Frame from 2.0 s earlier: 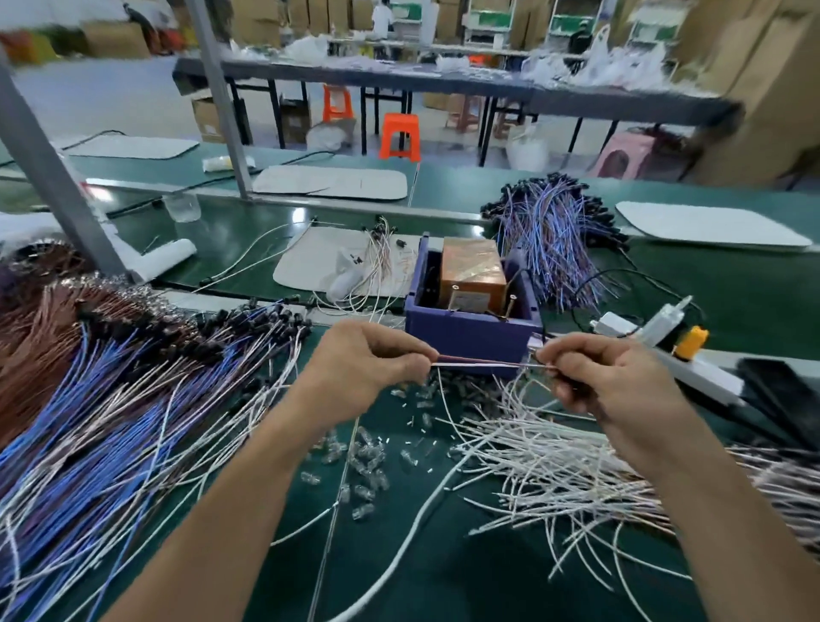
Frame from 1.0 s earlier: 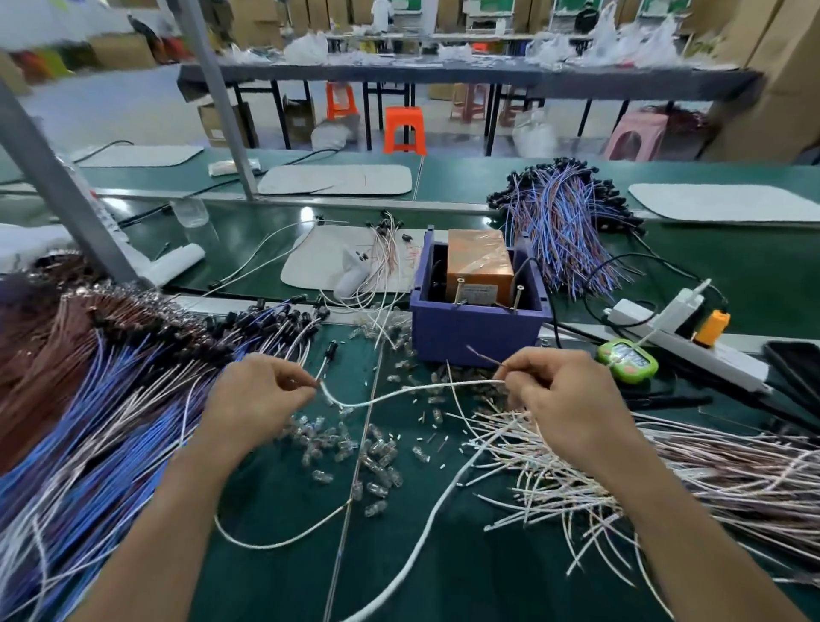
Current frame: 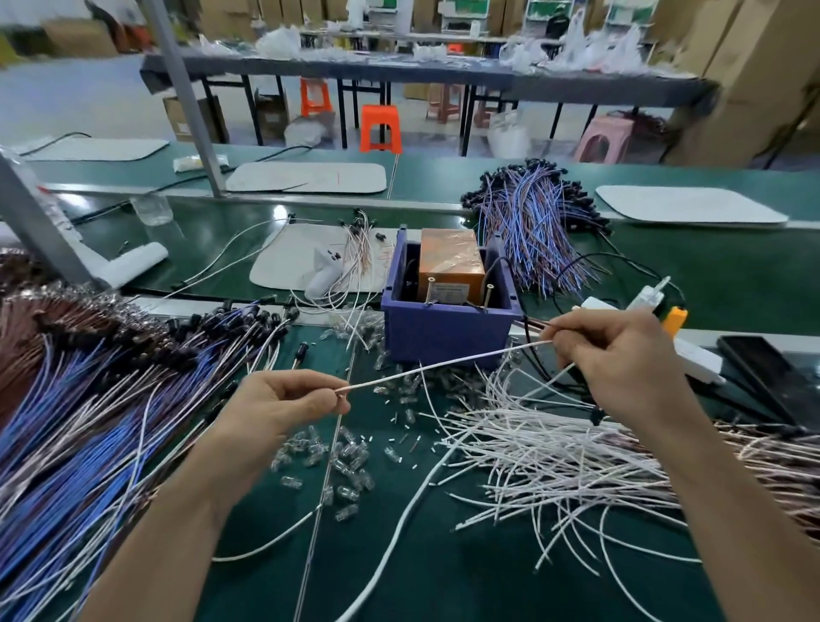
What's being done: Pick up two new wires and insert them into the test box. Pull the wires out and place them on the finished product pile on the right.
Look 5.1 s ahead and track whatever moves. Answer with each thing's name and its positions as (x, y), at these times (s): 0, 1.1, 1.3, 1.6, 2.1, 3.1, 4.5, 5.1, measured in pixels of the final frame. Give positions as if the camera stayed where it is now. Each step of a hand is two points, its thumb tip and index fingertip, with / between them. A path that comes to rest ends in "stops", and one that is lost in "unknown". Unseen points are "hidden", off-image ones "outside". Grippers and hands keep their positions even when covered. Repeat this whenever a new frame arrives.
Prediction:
white and brown wire pair with black socket: (468, 358) (444, 428) (449, 429) (469, 416) (488, 393) (485, 396) (489, 413) (632, 415)
left hand: (333, 399)/(347, 382) (348, 368)/(372, 380) (358, 367)/(369, 352) (392, 328)/(397, 347) (385, 306)/(391, 329) (374, 305)/(383, 324) (397, 318)/(399, 327) (552, 391)/(571, 409)
right hand: (555, 335)/(540, 341) (538, 373)/(502, 350) (565, 337)/(566, 333) (554, 319)/(557, 310) (560, 310)/(560, 302) (546, 311)/(553, 321) (560, 323)/(568, 341) (696, 400)/(699, 410)

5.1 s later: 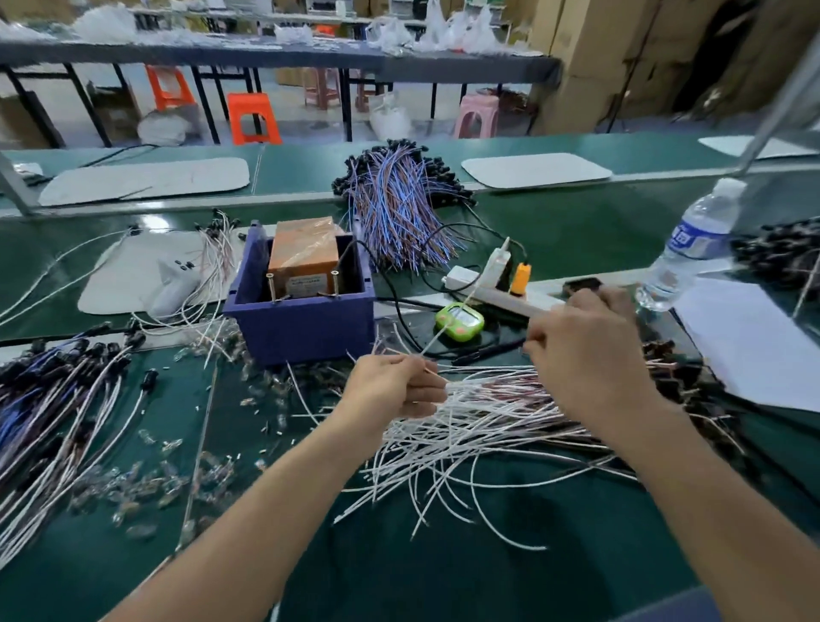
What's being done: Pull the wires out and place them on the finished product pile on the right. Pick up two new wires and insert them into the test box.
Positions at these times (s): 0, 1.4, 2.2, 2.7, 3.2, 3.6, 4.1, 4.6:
left hand: (417, 364)/(435, 376) (517, 403)/(525, 337) (497, 405)/(482, 381) (333, 360)/(340, 359) outside/(5, 415) (10, 458)/outside outside outside
right hand: (531, 344)/(534, 352) (615, 360)/(589, 360) (483, 384)/(471, 359) (411, 373)/(396, 361) (133, 408)/(92, 406) (89, 380)/(54, 364) (124, 381)/(106, 390) (34, 340)/(24, 377)

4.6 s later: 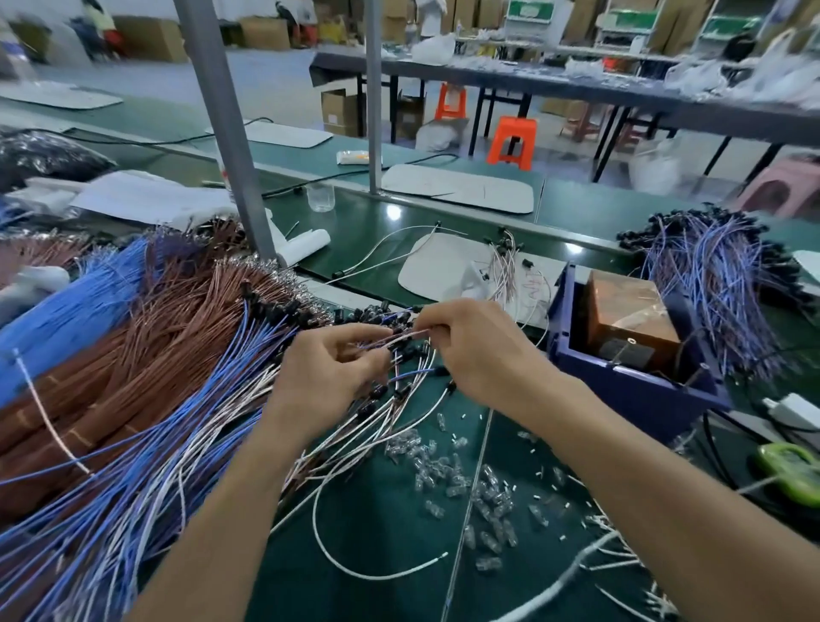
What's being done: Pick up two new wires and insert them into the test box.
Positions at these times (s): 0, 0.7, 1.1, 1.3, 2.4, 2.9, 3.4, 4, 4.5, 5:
white and brown wire pair with black socket: (404, 336) (570, 434) (659, 469) (676, 469) (640, 443) (633, 442) (640, 436) (664, 419) (644, 477) (627, 523)
left hand: (384, 352)/(392, 339) (531, 416)/(539, 420) (534, 448)/(543, 447) (516, 440)/(522, 436) (496, 358)/(516, 367) (487, 364)/(480, 365) (495, 364)/(510, 359) (530, 407)/(555, 468) (531, 385)/(550, 420) (566, 396)/(580, 419)
right hand: (439, 322)/(421, 347) (605, 439)/(603, 459) (743, 482)/(748, 502) (779, 488)/(782, 499) (738, 497)/(735, 508) (725, 485)/(719, 495) (712, 484)/(708, 497) (762, 469)/(757, 475) (714, 503)/(714, 512) (777, 449)/(779, 419)

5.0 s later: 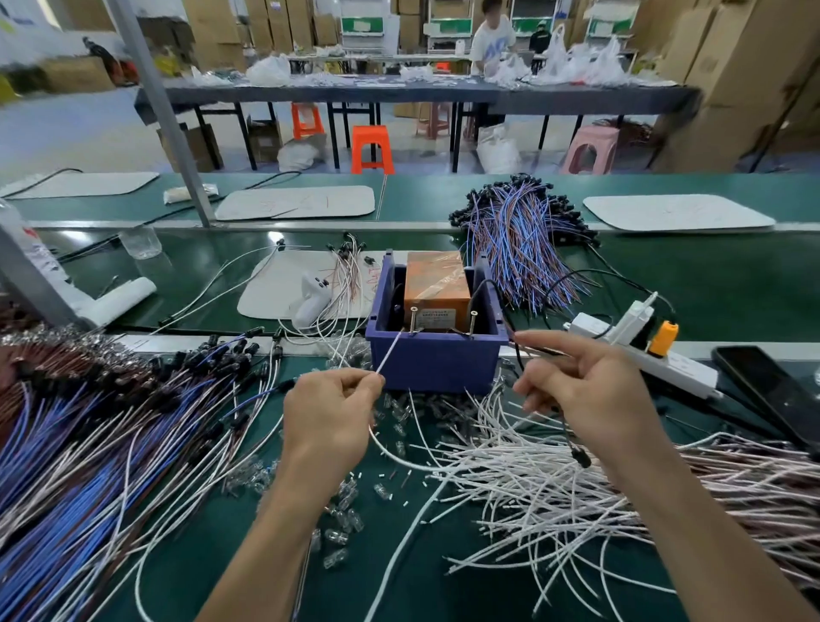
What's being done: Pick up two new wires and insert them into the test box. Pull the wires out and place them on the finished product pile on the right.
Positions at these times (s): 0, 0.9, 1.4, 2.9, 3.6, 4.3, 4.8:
white and brown wire pair with black socket: (436, 469) (470, 418) (479, 413) (683, 448) hidden hidden hidden
left hand: (377, 374)/(388, 391) (365, 337)/(371, 346) (368, 337)/(372, 349) (577, 438)/(597, 443) (507, 412)/(509, 399) (585, 427)/(597, 412) (656, 511)/(658, 432)
right hand: (527, 364)/(516, 340) (562, 307)/(562, 306) (521, 340)/(523, 343) (776, 419)/(780, 430) (690, 462)/(682, 465) (715, 449)/(701, 473) (736, 463)/(730, 487)

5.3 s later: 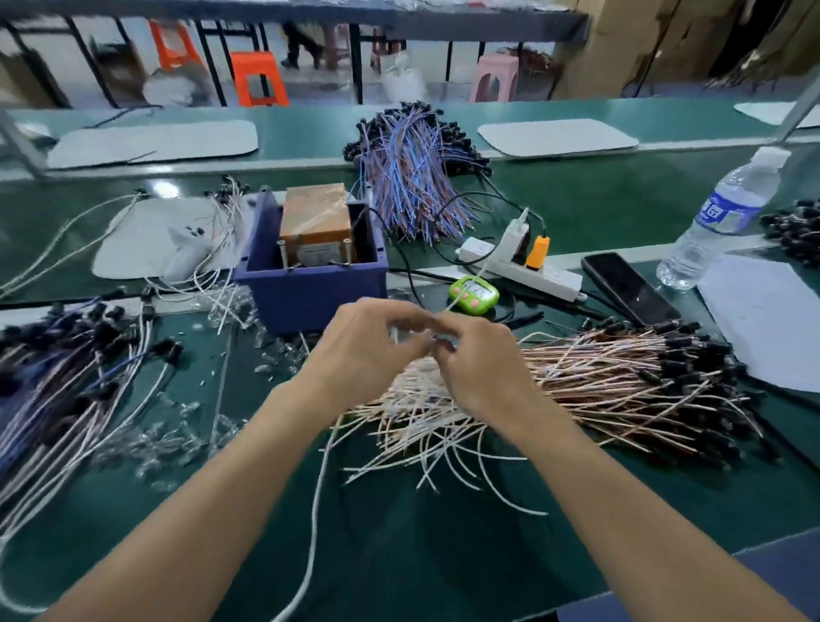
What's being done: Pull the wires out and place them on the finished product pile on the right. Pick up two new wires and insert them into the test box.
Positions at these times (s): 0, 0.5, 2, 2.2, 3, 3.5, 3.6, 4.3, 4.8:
white and brown wire pair with black socket: hidden hidden (279, 349) (288, 355) (259, 337) (302, 312) (297, 315) (289, 407) (303, 377)
left hand: (430, 341)/(439, 321) (56, 361)/(59, 365) (272, 349)/(277, 331) (273, 368)/(272, 345) (86, 372)/(69, 359) (109, 338)/(137, 385) (169, 347)/(225, 416) (184, 360)/(180, 335) (225, 300)/(242, 285)
right hand: (437, 343)/(418, 329) (180, 389)/(133, 378) (275, 355)/(263, 356) (305, 350)/(301, 360) (325, 325)/(313, 320) (342, 308)/(330, 303) (334, 314)/(321, 310) (312, 370)/(304, 375) (413, 245)/(404, 227)

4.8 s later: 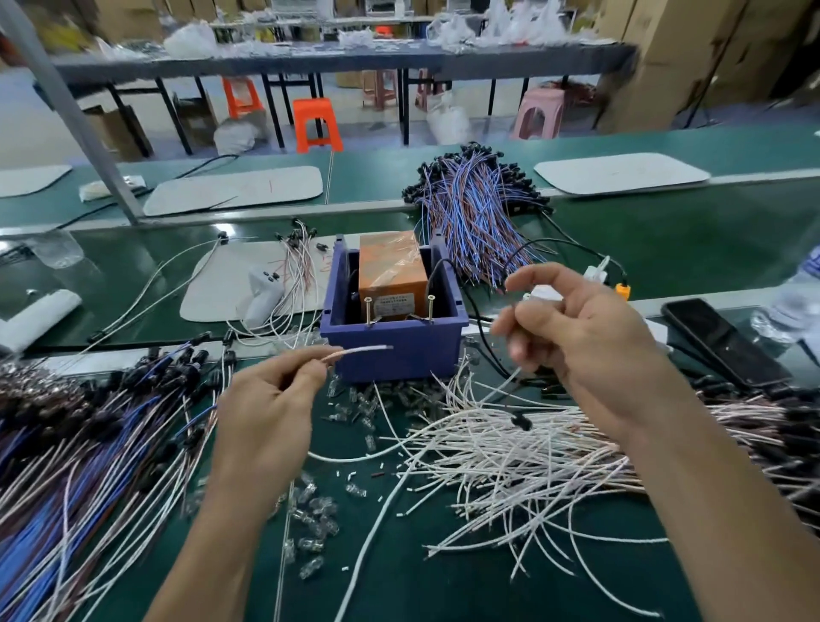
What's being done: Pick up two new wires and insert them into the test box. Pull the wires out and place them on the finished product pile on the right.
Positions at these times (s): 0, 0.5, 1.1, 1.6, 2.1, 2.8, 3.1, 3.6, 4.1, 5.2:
white and brown wire pair with black socket: (400, 444) (431, 389) (426, 390) (429, 393) (431, 396) (437, 394) (438, 394) (438, 404) (570, 400) hidden
left hand: (320, 358)/(339, 345) (315, 323)/(319, 320) (310, 320)/(315, 322) (308, 323)/(315, 326) (313, 328)/(320, 332) (310, 327)/(317, 329) (310, 327)/(318, 329) (322, 337)/(327, 341) (466, 388)/(484, 396) (618, 395)/(617, 356)
right hand: (514, 310)/(506, 292) (485, 311)/(477, 306) (465, 304)/(471, 312) (454, 312)/(457, 314) (454, 311)/(457, 313) (458, 312)/(464, 317) (451, 314)/(457, 316) (477, 334)/(488, 336) (684, 349)/(690, 338) (644, 405)/(660, 427)

